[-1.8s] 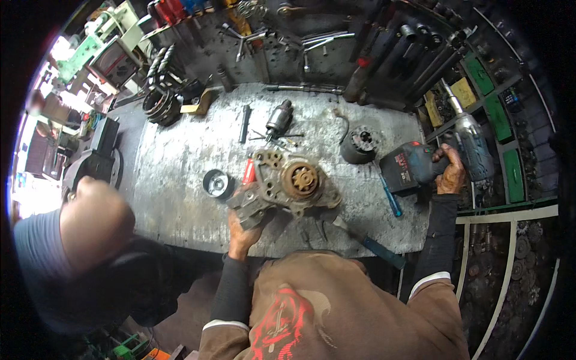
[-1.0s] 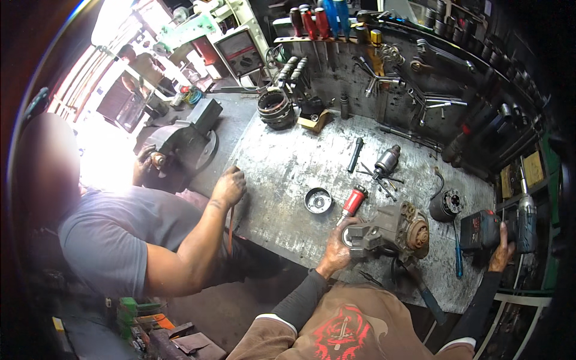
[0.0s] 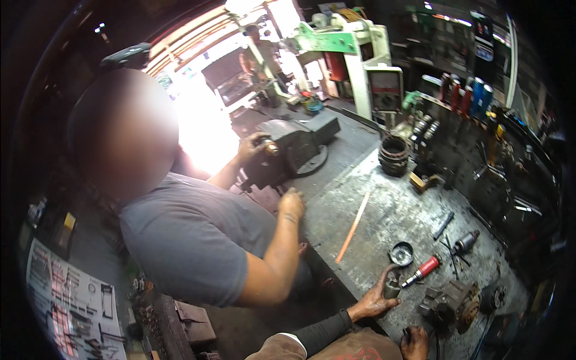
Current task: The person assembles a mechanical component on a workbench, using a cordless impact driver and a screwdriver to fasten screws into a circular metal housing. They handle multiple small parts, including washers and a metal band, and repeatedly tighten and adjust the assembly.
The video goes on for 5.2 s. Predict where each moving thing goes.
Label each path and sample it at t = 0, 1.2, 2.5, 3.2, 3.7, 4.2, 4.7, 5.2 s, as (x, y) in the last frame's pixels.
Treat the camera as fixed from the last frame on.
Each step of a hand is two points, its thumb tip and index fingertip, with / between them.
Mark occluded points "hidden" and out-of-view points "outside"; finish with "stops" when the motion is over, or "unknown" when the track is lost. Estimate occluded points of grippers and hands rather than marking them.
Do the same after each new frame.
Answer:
cast metal starter motor housing: (445, 303) (437, 307) (451, 304) (449, 303) (465, 288) (461, 294) (461, 298) (465, 299)
short steel screwdriver bit: hidden (438, 349) (493, 290) (476, 326) (488, 320) (467, 334) stops
left hand: (399, 301)/(395, 265) (395, 303)/(406, 273) (415, 286)/(418, 295) (430, 284)/(431, 294) (439, 305)/(447, 274) (428, 342)/(447, 306) (438, 311)/(486, 276) (457, 318)/(463, 269)
right hand: (402, 339)/(407, 330) (427, 339)/(435, 333) (484, 286)/(485, 288) (459, 327)/(458, 322) (472, 316)/(474, 310) (455, 341)/(466, 327) (453, 345)/(462, 334) (456, 354)/(463, 347)

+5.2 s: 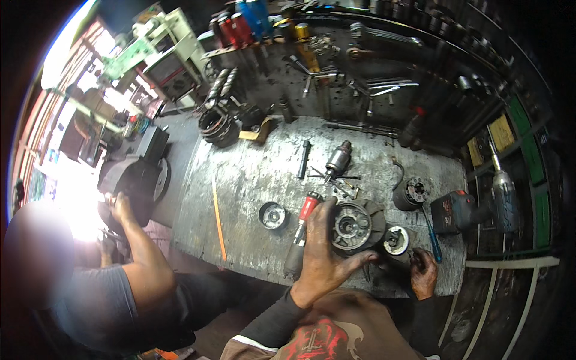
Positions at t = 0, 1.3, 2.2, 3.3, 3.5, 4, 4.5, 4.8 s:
claw hammer with blue handle: (389, 274) (389, 274) (385, 278) (401, 204) (396, 205) (393, 208) (438, 161) (442, 196)
short steel screwdriver bit: (401, 250) (401, 250) hidden hidden hidden (356, 209) (357, 209) (351, 207)
left hand: (368, 250)/(332, 202) (290, 207)/(289, 207) (344, 217)/(348, 203) (351, 220)/(348, 205) (352, 218)/(349, 204) (353, 218)/(353, 203) (353, 219)/(351, 206) (350, 218)/(348, 205)
right hand: (414, 261)/(416, 251) (423, 267)/(425, 260) (378, 275)/(385, 260) (382, 230)/(391, 210) (384, 229)/(386, 214) (386, 231)/(384, 212) (398, 214)/(403, 192) (423, 216)/(424, 201)

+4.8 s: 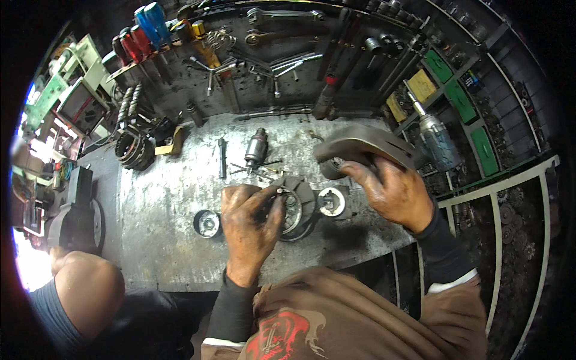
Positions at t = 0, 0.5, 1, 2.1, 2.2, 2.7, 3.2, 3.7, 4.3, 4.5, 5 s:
blue cordless impact driver: (436, 148) (436, 148) (427, 153) (265, 161) (267, 159) (303, 155) (327, 151) (295, 156) (321, 157) (358, 158) (442, 164)
claw hammer with blue handle: (367, 151) (335, 249) (349, 244) stops
short steel screwdriver bit: (280, 192) (248, 201) (247, 202) (326, 189) (328, 188) (342, 191) (344, 193) (329, 189) (315, 193) hidden hidden
left hand: (279, 202)/(273, 189) (275, 207)/(268, 190) (273, 201)/(269, 190) (286, 202)/(283, 183) (288, 203)/(281, 180) (302, 212)/(278, 167) (309, 215)/(282, 168) (292, 205)/(290, 184) (288, 200)/(290, 181) (284, 194)/(286, 177) (254, 184)/(257, 172)
right hand: (354, 178)/(350, 163) (325, 250)/(325, 235) (409, 156)/(412, 146) (392, 199)/(370, 159) (393, 198)/(370, 161) (412, 180)/(375, 131) (424, 199)/(389, 162) (403, 191)/(370, 160) (405, 209)/(375, 160) (419, 214)/(393, 163) (434, 175)/(438, 152)

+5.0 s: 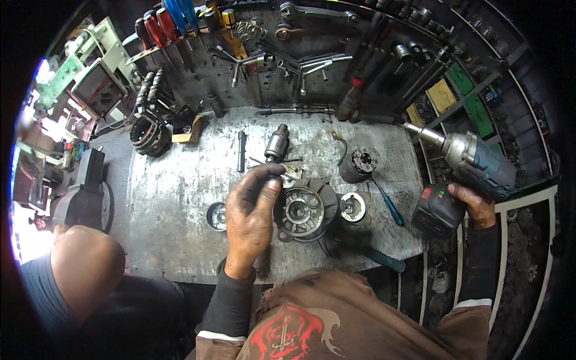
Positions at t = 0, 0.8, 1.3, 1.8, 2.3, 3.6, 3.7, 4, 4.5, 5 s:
blue cordless impact driver: (464, 180) (437, 169) (437, 168) (437, 168) (437, 168) (437, 168) (437, 168) (437, 168) (451, 171) (424, 198)
claw hammer with blue handle: (362, 251) (362, 251) (362, 251) (359, 244) (352, 243) (365, 265) (362, 264) (364, 258) stops
short steel screwdriver bit: hidden hidden hidden (308, 213) (303, 212) (305, 214) (305, 214) (303, 212) (312, 211) (323, 211)
left hand: (277, 182)/(281, 170) (296, 220)/(313, 198) (292, 219)/(306, 198) (288, 222)/(307, 201) (291, 220)/(302, 198) (300, 222)/(303, 186) (300, 223)/(302, 186) (305, 222)/(308, 205) (309, 221)/(310, 206) (314, 219)/(316, 206)
right hand: (452, 189)/(458, 167) (428, 162)/(427, 159) (411, 220)/(415, 213) (359, 245)/(363, 237) (339, 249)/(338, 229) (356, 272)/(358, 253) (351, 269)/(353, 253) (421, 195)/(432, 187) (445, 160)/(443, 159) (426, 247)/(416, 206)

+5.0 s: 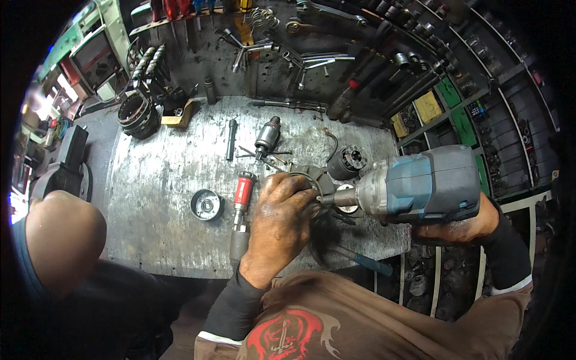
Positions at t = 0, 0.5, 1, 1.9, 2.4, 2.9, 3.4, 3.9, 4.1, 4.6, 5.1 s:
blue cordless impact driver: (421, 189) (405, 172) (418, 181) (424, 191) (437, 175) (409, 167) (421, 165) stops
left hand: (310, 207)/(314, 194) (315, 217)/(315, 178) (314, 229)/(292, 170) (318, 210)/(321, 191) (284, 193)/(279, 178) (276, 201)/(274, 189) (272, 199)/(270, 186) (253, 210)/(248, 204) (245, 211)/(242, 203) (244, 209)/(242, 198) (252, 202)/(247, 189)
right hand: (421, 237)/(412, 197) (426, 226)/(400, 173) (429, 240)/(398, 189) (431, 242)/(419, 194) (436, 161)/(432, 163) (403, 156)/(394, 149) (428, 343)/(430, 343) outside (469, 335)/(473, 347) (487, 285)/(492, 273) (457, 306)/(464, 285)

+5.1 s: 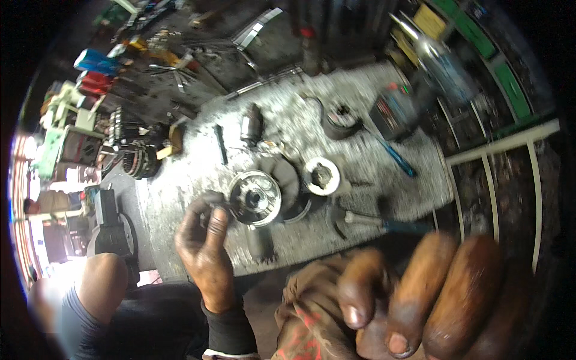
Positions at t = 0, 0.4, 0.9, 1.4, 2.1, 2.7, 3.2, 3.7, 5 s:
claw hammer with blue handle: (371, 222) (371, 222) (371, 222) (371, 222) (357, 223) (371, 208) (299, 185) (302, 185) (373, 231)
short steel screwdriver bit: hidden hidden hidden (259, 208) (265, 204) (277, 195) hidden hidden hidden
left hand: (220, 219)/(216, 206) (223, 214)/(222, 202) (214, 216)/(211, 205) (264, 213)/(259, 202) (263, 210)/(261, 195) (273, 206)/(272, 189) (280, 204)/(274, 195) (283, 201)/(278, 186) (275, 210)/(269, 195)
right hand: outside/(430, 344) outside/(354, 337) (260, 340)/(270, 292) (368, 217)/(380, 199) (351, 231)/(355, 212) (349, 233)/(356, 202) (306, 214)/(295, 195) (308, 214)/(303, 188) (359, 240)/(353, 220)

